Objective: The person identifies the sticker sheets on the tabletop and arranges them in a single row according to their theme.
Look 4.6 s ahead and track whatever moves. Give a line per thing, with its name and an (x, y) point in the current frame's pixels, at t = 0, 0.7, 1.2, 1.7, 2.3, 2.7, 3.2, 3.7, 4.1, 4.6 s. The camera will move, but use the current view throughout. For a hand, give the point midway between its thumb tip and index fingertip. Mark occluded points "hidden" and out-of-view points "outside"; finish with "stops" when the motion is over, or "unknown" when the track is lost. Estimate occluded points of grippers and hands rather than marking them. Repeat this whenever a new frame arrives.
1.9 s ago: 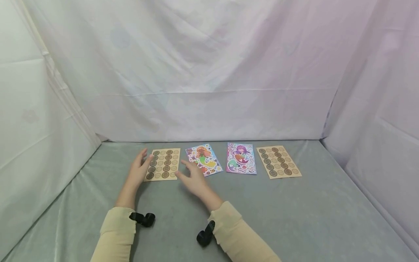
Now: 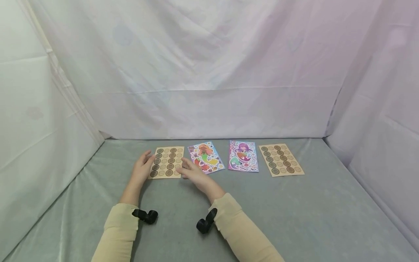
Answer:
right hand: (179, 164) (180, 163) (181, 163) (181, 163) (182, 161) (185, 160) (186, 158) stops

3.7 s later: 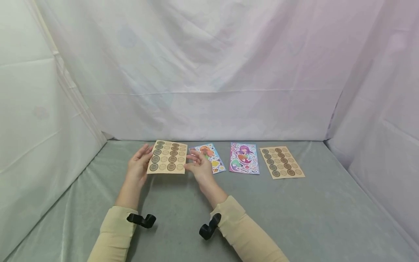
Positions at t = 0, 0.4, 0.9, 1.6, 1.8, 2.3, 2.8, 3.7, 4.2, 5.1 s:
tan sheet of round stickers: (169, 157) (170, 158) (171, 160) (173, 165) (174, 167) (173, 172) (171, 176) (166, 181) (163, 186) (158, 191)
left hand: (150, 149) (151, 152) (152, 154) (154, 159) (155, 161) (155, 165) (152, 169) (147, 174) (145, 177) (141, 183)
right hand: (187, 159) (188, 158) (189, 159) (193, 165) (193, 167) (191, 173) (189, 178) (183, 183) (180, 187) (175, 193)

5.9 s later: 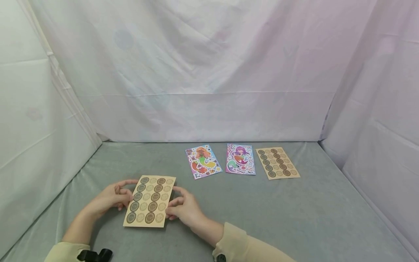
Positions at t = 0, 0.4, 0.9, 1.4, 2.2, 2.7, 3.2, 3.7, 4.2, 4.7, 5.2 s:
tan sheet of round stickers: (151, 200) (149, 205) (147, 208) (146, 209) stops
left hand: (134, 192) (132, 195) (131, 198) (130, 199) (128, 199) (128, 200) (129, 199) (128, 197) (127, 195) (127, 193) (126, 182)
right hand: (168, 200) (166, 204) (164, 207) (163, 208) (161, 209) (160, 209) (160, 209) (160, 211) (160, 209) (163, 203) (168, 196)

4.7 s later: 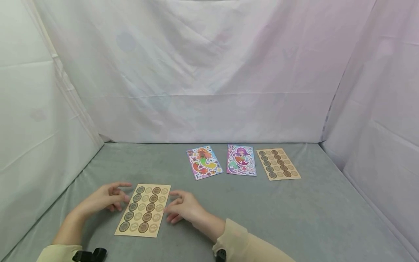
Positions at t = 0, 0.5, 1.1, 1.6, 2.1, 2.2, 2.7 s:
left hand: (128, 193) (128, 182) (134, 175) (143, 175) (150, 172) (153, 171) (166, 168)
right hand: (165, 203) (169, 196) (174, 190) (182, 185) (192, 180) (195, 179) (208, 173)

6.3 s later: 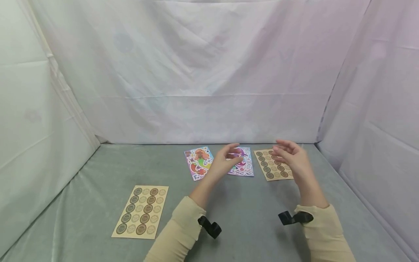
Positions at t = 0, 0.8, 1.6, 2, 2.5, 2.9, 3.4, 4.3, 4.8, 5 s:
left hand: (242, 151) (254, 155) (261, 160) (266, 163) (268, 169) (268, 171) (268, 172) (271, 175) stops
right hand: (276, 145) (291, 143) (296, 149) (298, 152) (299, 157) (300, 161) (299, 164) (296, 167) stops

